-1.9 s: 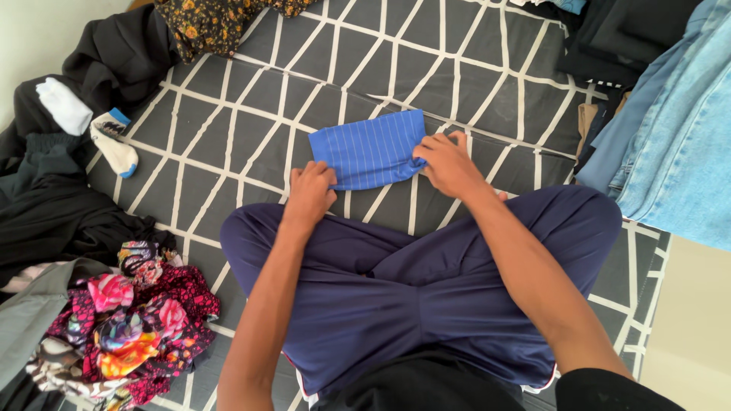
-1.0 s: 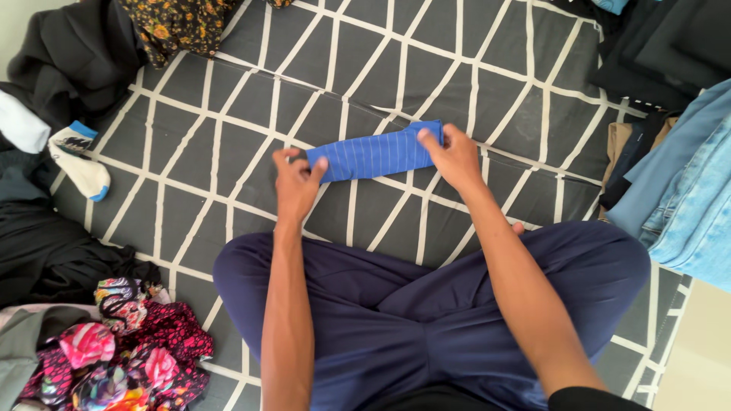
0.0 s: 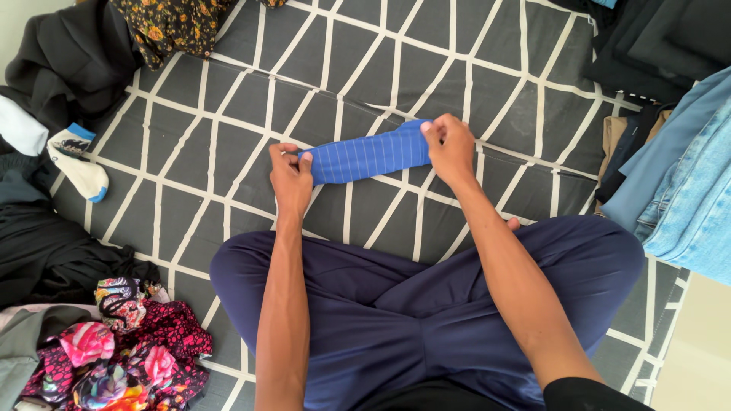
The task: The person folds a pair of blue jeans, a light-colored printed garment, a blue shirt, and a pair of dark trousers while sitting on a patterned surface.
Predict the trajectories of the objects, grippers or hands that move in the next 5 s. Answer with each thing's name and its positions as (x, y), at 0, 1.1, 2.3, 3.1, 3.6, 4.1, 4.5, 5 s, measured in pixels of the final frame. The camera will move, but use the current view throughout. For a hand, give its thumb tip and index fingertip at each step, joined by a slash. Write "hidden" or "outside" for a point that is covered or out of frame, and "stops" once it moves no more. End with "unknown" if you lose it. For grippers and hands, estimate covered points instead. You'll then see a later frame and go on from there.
blue striped garment: (370, 154) (360, 163) (362, 161) (363, 161) (364, 163) (404, 164) (410, 155) (408, 151)
left hand: (308, 153)/(294, 147) (313, 157)/(310, 153) (306, 151)/(302, 147) (286, 170)/(281, 171) (320, 172)/(310, 179) (383, 151)/(369, 153) (427, 191)/(434, 175) (400, 150)/(384, 147)
right hand: (423, 124)/(432, 131) (402, 137)/(401, 126) (415, 123)/(413, 120) (423, 129)/(424, 111) (376, 172)/(369, 146) (458, 126)/(456, 108) (492, 119)/(475, 115) (424, 124)/(439, 118)

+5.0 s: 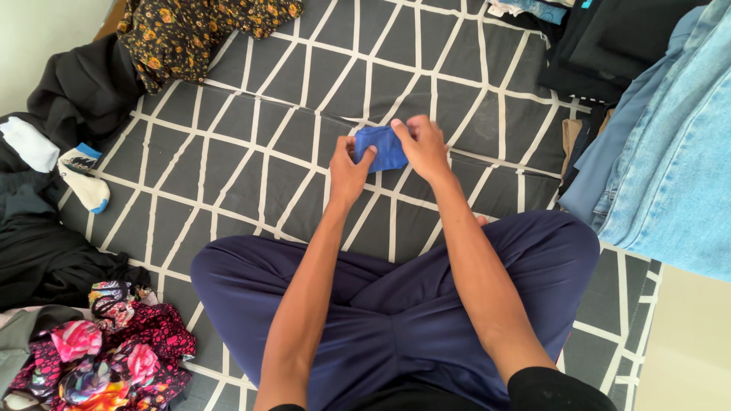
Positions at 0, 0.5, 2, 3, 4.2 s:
blue striped garment: (380, 147) (360, 166) (343, 158) (341, 173) (348, 169)
left hand: (372, 146)/(359, 145) (356, 163)/(345, 142) (340, 161)/(333, 150) (344, 165)/(332, 155) (344, 164)/(332, 157)
right hand: (392, 121)/(407, 117) (352, 154)/(358, 142) (356, 151)/(357, 124) (349, 173)/(349, 164) (352, 150)/(358, 149)

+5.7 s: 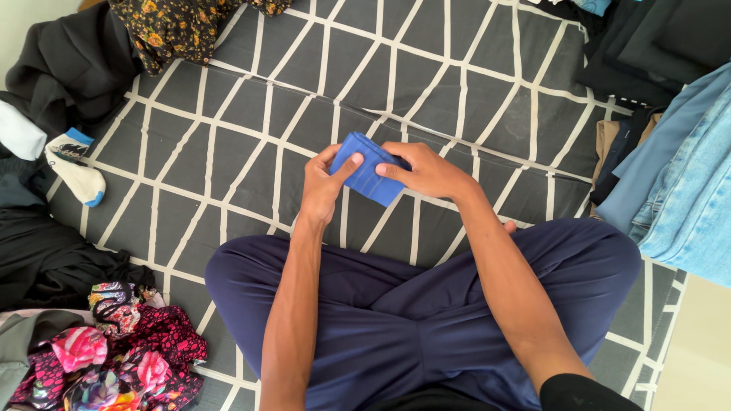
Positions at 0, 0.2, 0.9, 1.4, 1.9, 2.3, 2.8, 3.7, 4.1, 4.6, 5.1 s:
blue striped garment: (369, 169) (372, 161) (372, 158) (382, 160) (384, 157) (390, 160) (395, 168) (396, 190) (398, 185) (403, 182) (382, 167)
left hand: (360, 157)/(359, 146) (353, 151)/(354, 144) (348, 149)/(348, 145) (364, 160)/(356, 147) (368, 160)/(361, 142) (382, 170)/(380, 138) (369, 176)/(363, 165) (395, 195)/(396, 163) (384, 179)/(370, 158) (390, 174)/(362, 149) (391, 178)/(380, 153)
right hand: (378, 168)/(380, 160) (383, 155)/(381, 145) (385, 147)/(386, 140) (401, 143)/(415, 141) (402, 141)/(409, 128) (398, 146)/(395, 120) (435, 156)/(437, 150) (400, 185)/(405, 153) (411, 167)/(431, 158) (405, 162)/(418, 159) (392, 179)/(398, 153)

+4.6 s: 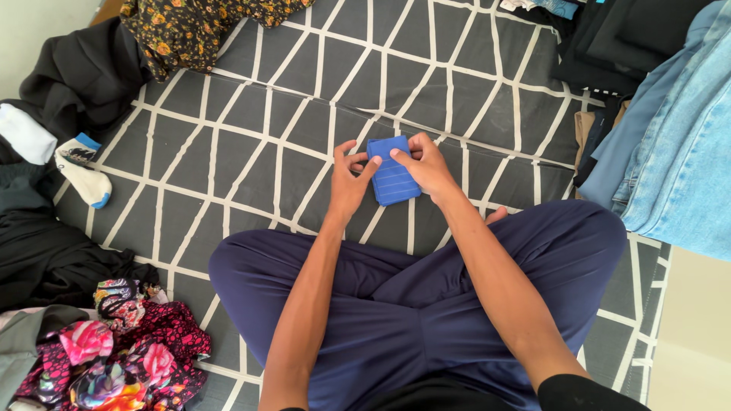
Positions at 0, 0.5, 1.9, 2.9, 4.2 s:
blue striped garment: (392, 170) (370, 151) (347, 141) (431, 95) (542, 53)
left hand: (379, 162)/(353, 142) (378, 161)/(368, 139) (341, 140)/(354, 132) (421, 92)/(418, 83) (501, 51)/(501, 26)
right hand: (393, 151)/(405, 148) (379, 160)/(384, 137) (373, 175)/(359, 158) (457, 92)/(461, 87) (515, 98)/(523, 92)

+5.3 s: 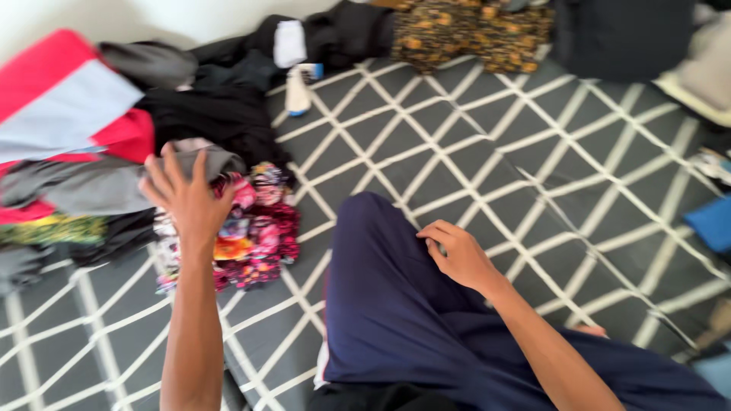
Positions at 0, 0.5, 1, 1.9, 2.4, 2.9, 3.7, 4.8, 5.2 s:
dark brown trousers: (217, 126) (217, 126) (229, 144) (220, 98) (405, 85) (404, 140) (531, 124) (499, 161) (434, 157)
pale pink bra: (192, 146) (192, 146) (192, 146) (159, 132) (281, 123) (280, 126) (296, 131) (145, 154) (226, 139)
black garment: hidden hidden hidden hidden hidden (376, 71) (376, 71) (67, 124) outside
pink floral garment: (242, 234) (242, 234) (242, 234) (242, 234) (242, 234) (230, 226) (220, 247) stops
left hand: (233, 189)/(209, 163) (184, 228)/(153, 229) (175, 221)/(148, 216) (177, 229)/(158, 230) (224, 211)/(203, 202) (238, 223)/(225, 194) (395, 158)/(384, 118) (37, 141)/(14, 144) (246, 153)/(209, 110)
right hand: (429, 239)/(421, 232) (262, 185)/(261, 182) (213, 180)/(216, 178) (197, 11)/(209, 32) outside (406, 168)/(411, 138) (719, 118)/(709, 88) (444, 150)/(462, 136) (350, 178)/(333, 145)

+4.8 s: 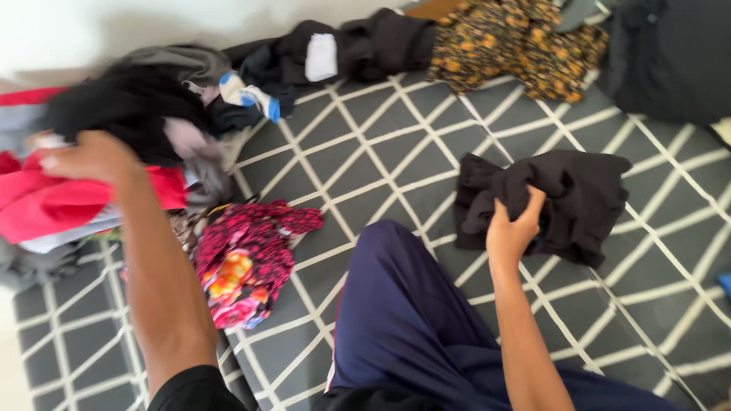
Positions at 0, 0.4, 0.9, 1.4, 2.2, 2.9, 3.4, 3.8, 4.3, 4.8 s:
dark brown trousers: (546, 203) (475, 200) (692, 285) (694, 175) (516, 331) (549, 264) (525, 249) (551, 264) (510, 282) (522, 294)
pale pink bra: (183, 139) (271, 150) stops
black garment: (114, 108) (18, 162) hidden hidden hidden hidden hidden hidden hidden hidden
left hand: (80, 117)/(56, 117) (294, 167)/(265, 120) (478, 182)/(481, 175) (453, 99)/(443, 74) (481, 144)/(474, 127) (342, 43)/(336, 30) (469, 247)/(447, 234) (453, 274)/(448, 251) (371, 298)/(360, 267) (348, 331)/(374, 302)
right hand: (500, 193)/(522, 182) (405, 219)/(395, 183) outside outside (590, 338)/(586, 339) outside (602, 311)/(627, 319) (673, 355)/(693, 352) (582, 391)/(579, 369) outside

